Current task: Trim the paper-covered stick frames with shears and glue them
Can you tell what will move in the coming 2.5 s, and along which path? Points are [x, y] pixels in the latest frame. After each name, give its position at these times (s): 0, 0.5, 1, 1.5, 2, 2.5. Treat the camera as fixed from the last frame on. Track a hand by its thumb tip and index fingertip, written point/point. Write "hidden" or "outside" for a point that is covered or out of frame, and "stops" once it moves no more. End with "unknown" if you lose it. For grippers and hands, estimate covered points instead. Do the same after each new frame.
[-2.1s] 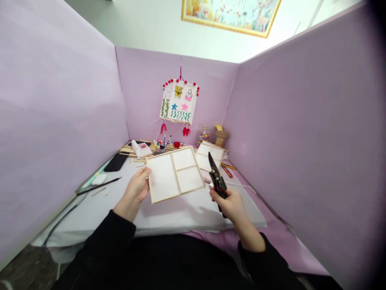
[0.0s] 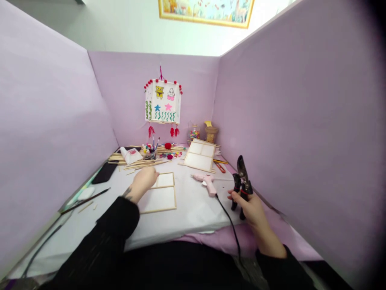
paper-covered stick frame: [200, 155] [200, 155] [190, 173] [169, 211] [169, 209] [173, 178]
black pruning shears: [242, 185] [247, 187] [247, 186] [220, 173] [213, 175] [223, 175]
left hand: [158, 174]/[156, 178] [188, 157]/[185, 155] unknown
right hand: [231, 191]/[230, 193] [238, 191]/[232, 193] [234, 191]/[232, 193] [207, 183]/[207, 185] [198, 186]/[204, 188] [206, 175]/[209, 178]

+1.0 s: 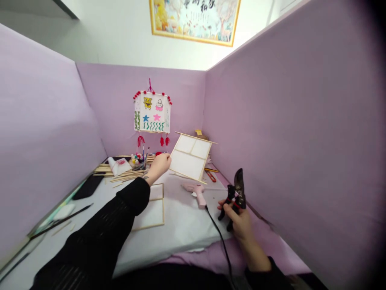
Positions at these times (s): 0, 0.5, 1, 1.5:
paper-covered stick frame: [179, 185] [153, 231] [153, 228] [159, 193]
black pruning shears: [236, 198] [206, 186] [199, 189] [210, 188]
right hand: [223, 204]/[221, 206] [192, 199]/[194, 199] [183, 201]/[191, 203] [193, 189]/[197, 191]

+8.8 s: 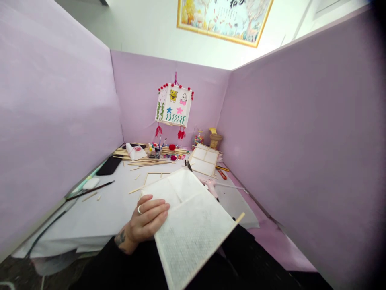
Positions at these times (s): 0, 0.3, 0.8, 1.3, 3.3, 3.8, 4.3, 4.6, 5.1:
paper-covered stick frame: [187, 222] [183, 219] [133, 166] [151, 179] [175, 219] [176, 216] [169, 211] [162, 208] [168, 210]
black pruning shears: hidden hidden [197, 186] [208, 181] hidden hidden [199, 176] [200, 185] [201, 211]
left hand: [160, 216]/[167, 220] [154, 215]/[161, 215] [128, 181]/[126, 180] [133, 189]/[136, 183] [158, 215]/[161, 213] [159, 211]/[163, 210] [150, 211]/[153, 206] [142, 212]/[144, 205] [150, 214]/[150, 208]

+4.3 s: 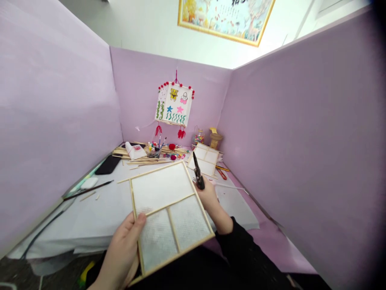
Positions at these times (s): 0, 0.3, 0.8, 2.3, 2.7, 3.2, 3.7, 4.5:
paper-covered stick frame: [168, 212] [160, 209] [167, 211] [167, 201] [176, 175] [167, 190] [132, 165] [159, 154]
black pruning shears: [199, 176] [199, 185] [201, 213] [201, 213] [201, 213] [191, 207] [187, 203] [185, 189]
left hand: [148, 213]/[151, 206] [140, 213]/[142, 205] [148, 215]/[149, 209] [151, 197]/[147, 190] [150, 190]/[151, 188] [151, 193]/[153, 193] [125, 181]/[124, 180] [133, 170]/[133, 173]
right hand: [191, 183]/[195, 184] [188, 204]/[190, 198] [195, 180]/[192, 178] [188, 182]/[189, 189] [198, 176]/[197, 176] [195, 203]/[196, 199] [196, 206]/[200, 209] [184, 200]/[184, 197]

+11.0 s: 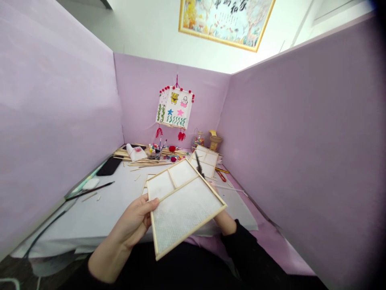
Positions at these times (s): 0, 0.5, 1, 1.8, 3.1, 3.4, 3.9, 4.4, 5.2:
paper-covered stick frame: [181, 201] [159, 196] [150, 201] [164, 204] [178, 213] [178, 213] [167, 208] stops
black pruning shears: hidden [196, 195] [196, 204] [204, 211] stops
pink hot glue gun: [209, 186] [209, 186] [209, 186] [214, 180] [225, 168] [224, 167] [222, 182] [213, 186] [213, 187]
left hand: [164, 201]/[165, 195] [145, 194]/[143, 190] [138, 195]/[137, 190] [159, 198]/[156, 189] [160, 207]/[150, 194] [160, 207]/[151, 194] [152, 200]/[145, 191] stops

